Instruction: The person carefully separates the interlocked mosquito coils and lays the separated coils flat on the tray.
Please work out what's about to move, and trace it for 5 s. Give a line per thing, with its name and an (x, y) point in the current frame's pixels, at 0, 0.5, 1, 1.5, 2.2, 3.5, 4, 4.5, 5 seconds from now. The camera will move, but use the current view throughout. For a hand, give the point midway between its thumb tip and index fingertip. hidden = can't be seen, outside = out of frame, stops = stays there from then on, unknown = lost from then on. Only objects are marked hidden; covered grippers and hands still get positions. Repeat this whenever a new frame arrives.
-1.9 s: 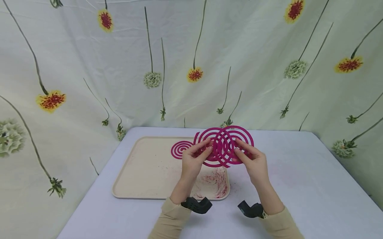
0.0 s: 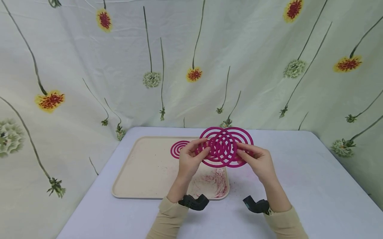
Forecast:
magenta spiral mosquito coil: (217, 147) (214, 151) (212, 141) (212, 133) (213, 142) (212, 132) (211, 144) (211, 139) (214, 133)
magenta spiral mosquito coil: (235, 147) (236, 153) (236, 142) (238, 136) (239, 145) (239, 139) (238, 149) (239, 148) (243, 137)

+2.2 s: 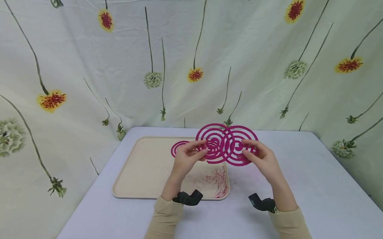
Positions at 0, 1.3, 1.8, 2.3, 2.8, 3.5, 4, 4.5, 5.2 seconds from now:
magenta spiral mosquito coil: (214, 143) (213, 133) (212, 144) (212, 139) (215, 134) (210, 133) (212, 142) (209, 139) (211, 132)
magenta spiral mosquito coil: (239, 145) (240, 139) (239, 150) (240, 148) (244, 138) (238, 141) (241, 154) (237, 149) (236, 140)
left hand: (198, 146) (205, 142) (200, 148) (201, 144) (207, 142) (206, 143) (199, 146) (199, 143) (208, 143)

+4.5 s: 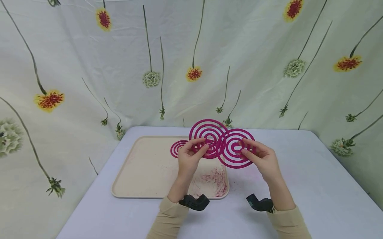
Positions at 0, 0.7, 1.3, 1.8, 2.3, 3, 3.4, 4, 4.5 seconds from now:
magenta spiral mosquito coil: (208, 138) (210, 131) (211, 139) (208, 138) (217, 136) (213, 146) (208, 141) (207, 136) (208, 138)
magenta spiral mosquito coil: (236, 148) (236, 139) (236, 154) (237, 153) (235, 139) (239, 150) (240, 144) (239, 137) (239, 137)
left hand: (198, 142) (207, 142) (199, 143) (198, 143) (208, 142) (202, 144) (196, 140) (202, 141) (199, 139)
right hand: (235, 145) (233, 143) (236, 150) (237, 148) (235, 141) (238, 147) (239, 143) (239, 141) (247, 137)

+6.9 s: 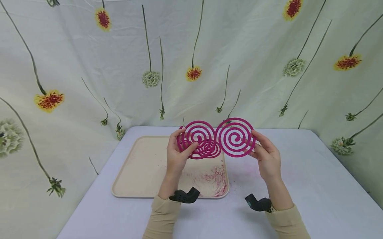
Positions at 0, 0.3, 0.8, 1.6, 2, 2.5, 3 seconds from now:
magenta spiral mosquito coil: (198, 139) (196, 141) (196, 144) (182, 152) (180, 163) (180, 171) (180, 173)
magenta spiral mosquito coil: (236, 137) (233, 136) (231, 147) (216, 158) (212, 167) (211, 173) (211, 174)
left hand: (183, 135) (182, 136) (183, 139) (172, 151) (170, 160) (171, 164) (168, 162)
right hand: (246, 135) (241, 140) (238, 144) (222, 153) (216, 160) (214, 167) (215, 168)

